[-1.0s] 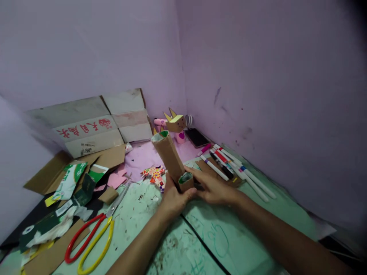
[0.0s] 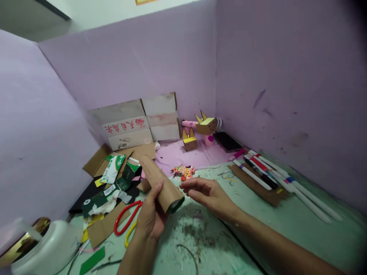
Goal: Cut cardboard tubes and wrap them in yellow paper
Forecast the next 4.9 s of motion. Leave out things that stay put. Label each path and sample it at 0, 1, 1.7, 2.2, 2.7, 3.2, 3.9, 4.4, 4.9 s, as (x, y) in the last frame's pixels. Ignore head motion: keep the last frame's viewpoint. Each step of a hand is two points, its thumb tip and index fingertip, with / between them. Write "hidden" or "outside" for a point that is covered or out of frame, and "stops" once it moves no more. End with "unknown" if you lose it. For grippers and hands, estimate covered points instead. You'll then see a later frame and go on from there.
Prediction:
brown cardboard tube: (159, 182) (150, 173) (155, 175) (175, 175) (181, 176) (181, 176) (175, 175) (168, 176) (168, 173)
short cardboard tube: (172, 200) (169, 197) (171, 200) (188, 205) (193, 207) (193, 207) (189, 206) (184, 206) (187, 201)
black pen: hidden hidden (263, 162) (235, 171) (234, 190) (231, 193) (252, 176) (265, 170) (260, 174)
left hand: (162, 182)/(166, 179) (171, 186)/(165, 182) (178, 190)/(168, 184) (194, 210)/(186, 189) (199, 215)/(190, 193) (200, 214)/(190, 194) (195, 211)/(187, 189) (193, 204)/(182, 189) (190, 206)/(185, 185)
right hand: (187, 193)/(182, 187) (270, 150)/(279, 164) (253, 156)/(251, 153) (229, 173)/(219, 170) (208, 195)/(204, 189) (204, 198)/(200, 192) (227, 167)/(223, 160) (269, 171)/(245, 166) (190, 232)/(183, 191)

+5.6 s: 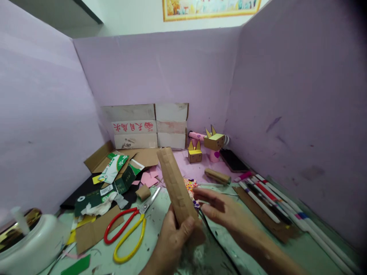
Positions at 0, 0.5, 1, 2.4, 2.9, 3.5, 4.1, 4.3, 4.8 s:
brown cardboard tube: (179, 195) (195, 193) (197, 192) (198, 181) (193, 191) (192, 191) (194, 192) (195, 191) (194, 194)
red and yellow scissors: (132, 223) (132, 223) (139, 220) (175, 227) (169, 234) (169, 237) stops
left hand: (191, 213)/(189, 203) (170, 208)/(167, 202) (124, 234)/(136, 211) (163, 241)/(176, 209) (166, 246)/(173, 209) (169, 236)/(178, 229) (168, 240)/(181, 214) (167, 248)/(177, 211) (172, 246)/(182, 216)
right hand: (201, 202)/(193, 188) (198, 209)/(191, 200) (200, 205)/(194, 199) (205, 203)/(200, 189) (201, 215)/(195, 204) (200, 215)/(197, 207) (201, 223)/(201, 216) (201, 221)/(203, 216) (201, 224)/(204, 219)

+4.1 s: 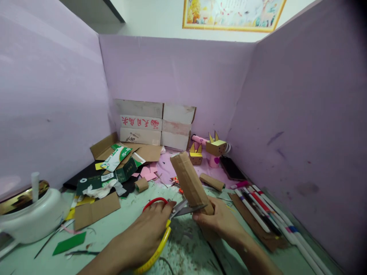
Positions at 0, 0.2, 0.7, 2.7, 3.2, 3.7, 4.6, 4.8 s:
brown cardboard tube: (192, 188) (193, 187) (191, 190) (191, 196) (189, 194) (192, 192) (190, 197) (190, 196)
left hand: (162, 228)/(176, 207) (160, 235)/(173, 204) (165, 233)/(177, 209) (158, 223)/(167, 229) (150, 237)/(171, 215) (155, 227)/(168, 226) unknown
right hand: (195, 217)/(196, 211) (195, 215)/(197, 211) (195, 218)/(198, 214) (194, 218)/(194, 214) (192, 221)/(196, 218) (192, 217)/(198, 215) (188, 223)/(196, 218) (192, 224)/(196, 219)

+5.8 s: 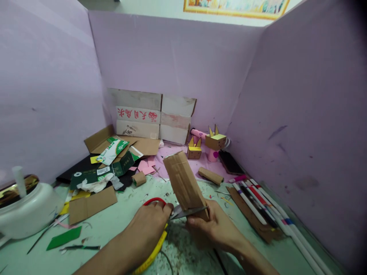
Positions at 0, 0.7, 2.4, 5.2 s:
brown cardboard tube: (187, 192) (187, 189) (182, 193) (196, 210)
red and yellow scissors: (166, 220) (167, 220) (163, 225) (130, 192)
left hand: (159, 219)/(169, 214) (159, 222)/(168, 219) (161, 228)/(170, 220) (134, 189)/(137, 180)
right hand: (187, 222)/(194, 220) (187, 218)/(193, 216) (196, 241)/(195, 235) (203, 197)/(183, 198)

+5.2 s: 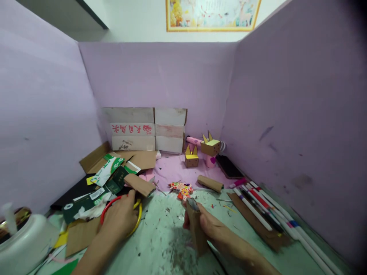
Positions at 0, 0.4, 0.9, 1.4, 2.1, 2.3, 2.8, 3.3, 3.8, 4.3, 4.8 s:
brown cardboard tube: (196, 225) (188, 221) (183, 226) (181, 218) (188, 233) (186, 230) (179, 224) (172, 214) (173, 224) (176, 223) (177, 223)
short cardboard tube: (210, 183) (210, 183) (210, 183) (210, 183) (210, 183) (210, 183) (210, 183) (206, 178) (188, 221) (191, 222) (191, 224)
red and yellow scissors: (129, 212) (125, 222) stops
left hand: (133, 208)/(136, 198) (168, 228)/(173, 215) (175, 244)/(182, 229) (173, 237)/(181, 203) (187, 256)/(196, 235) (186, 247)/(191, 219) (187, 245)/(187, 218) (180, 231)/(176, 206) (186, 245)/(181, 216) (181, 245)/(183, 220) (181, 248)/(184, 219)
right hand: (202, 211)/(183, 213) (188, 233)/(182, 204) (185, 235)/(177, 211) (191, 233)/(192, 201) (192, 238)/(192, 244) (191, 242)/(188, 230) (207, 208)/(203, 198) (204, 184)/(202, 177) (182, 241)/(181, 213) (185, 243)/(185, 217) (184, 245)/(186, 219)

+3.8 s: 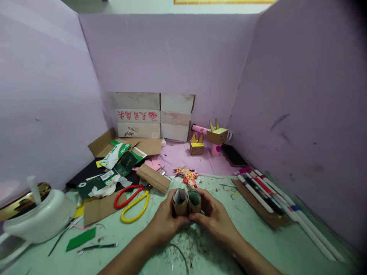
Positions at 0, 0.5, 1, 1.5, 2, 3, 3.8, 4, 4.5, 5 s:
short cardboard tube: (194, 202) (198, 202) (198, 204) (199, 204) (198, 204) (200, 204) stops
left hand: (192, 221)/(188, 197) (187, 221)/(189, 201) (187, 223)/(190, 200) (188, 223)/(189, 200) (188, 223)/(189, 199) (193, 219)/(192, 200) (193, 204)/(194, 205) (193, 204)/(193, 201) (194, 207)/(193, 198) (194, 208)/(192, 198)
right hand: (189, 218)/(189, 194) (192, 219)/(192, 198) (191, 221)/(193, 200) (192, 221)/(193, 200) (192, 221)/(193, 200) (194, 212)/(193, 198) (196, 202)/(191, 200) (197, 204)/(190, 197) stops

